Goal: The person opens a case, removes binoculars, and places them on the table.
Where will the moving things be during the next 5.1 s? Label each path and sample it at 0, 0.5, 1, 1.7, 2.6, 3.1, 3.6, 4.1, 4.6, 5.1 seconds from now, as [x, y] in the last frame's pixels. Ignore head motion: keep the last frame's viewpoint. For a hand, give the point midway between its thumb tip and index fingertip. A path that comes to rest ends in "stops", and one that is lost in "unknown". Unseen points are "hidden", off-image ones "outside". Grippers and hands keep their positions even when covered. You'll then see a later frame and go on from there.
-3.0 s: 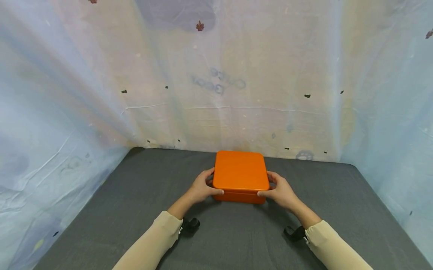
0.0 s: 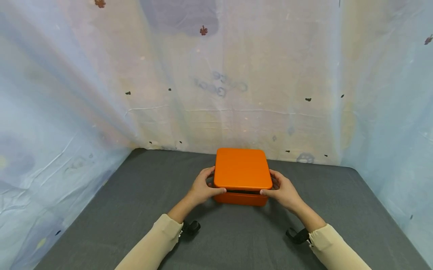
orange square lid: [243, 169] [243, 168] [244, 167] [245, 167] [252, 167] [257, 167] [260, 167] [260, 166] [265, 168] [273, 171]
left hand: [218, 178] [219, 178] [220, 177] [221, 177] [226, 177] [232, 177] [235, 176] [235, 176] [240, 178] [248, 181]

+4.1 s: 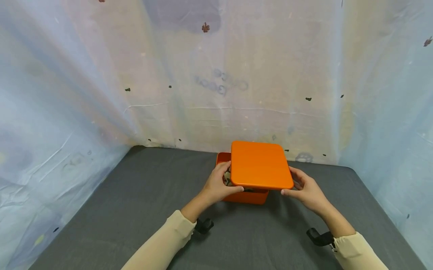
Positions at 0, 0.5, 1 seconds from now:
orange square lid: [260, 165] [265, 167] [273, 169]
left hand: [236, 174] [241, 176] [248, 179]
right hand: [282, 179] [287, 181] [295, 184]

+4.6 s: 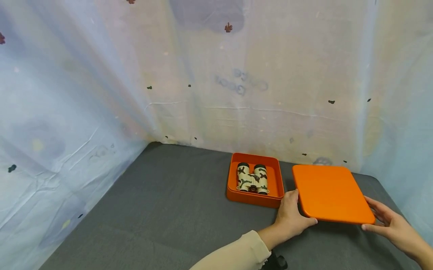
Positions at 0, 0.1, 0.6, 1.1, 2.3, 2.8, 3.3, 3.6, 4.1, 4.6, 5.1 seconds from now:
orange square lid: [331, 194] [331, 195] [331, 199] [327, 200] [322, 198] stops
left hand: [309, 205] [309, 206] [309, 212] [305, 213] [303, 211] [302, 209] [300, 209] [300, 210] [302, 209] [306, 211] [308, 217]
right hand: [360, 209] [360, 210] [358, 214] [354, 212] [348, 212] [347, 213] [346, 213] [346, 214] [345, 213] [344, 206] [338, 199]

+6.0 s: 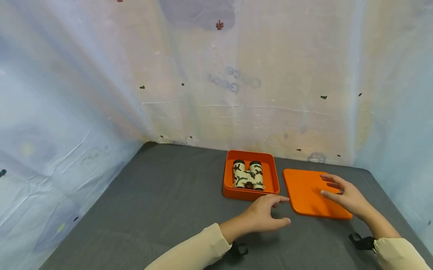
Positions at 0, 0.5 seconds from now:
left hand: [289, 211] [276, 188]
right hand: [319, 183] [306, 176]

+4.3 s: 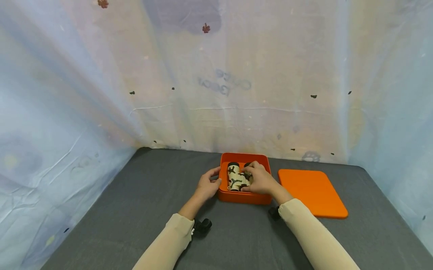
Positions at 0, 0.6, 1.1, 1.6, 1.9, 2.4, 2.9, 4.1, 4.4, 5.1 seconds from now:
camouflage binoculars: [242, 178] [243, 177] [243, 176] [242, 174] [242, 173] [243, 170] [244, 173] [247, 188] [248, 192] [248, 206]
right hand: [238, 181] [238, 182] [238, 180] [237, 177] [238, 175] [239, 172] [240, 175] [243, 192] [245, 197] [244, 212]

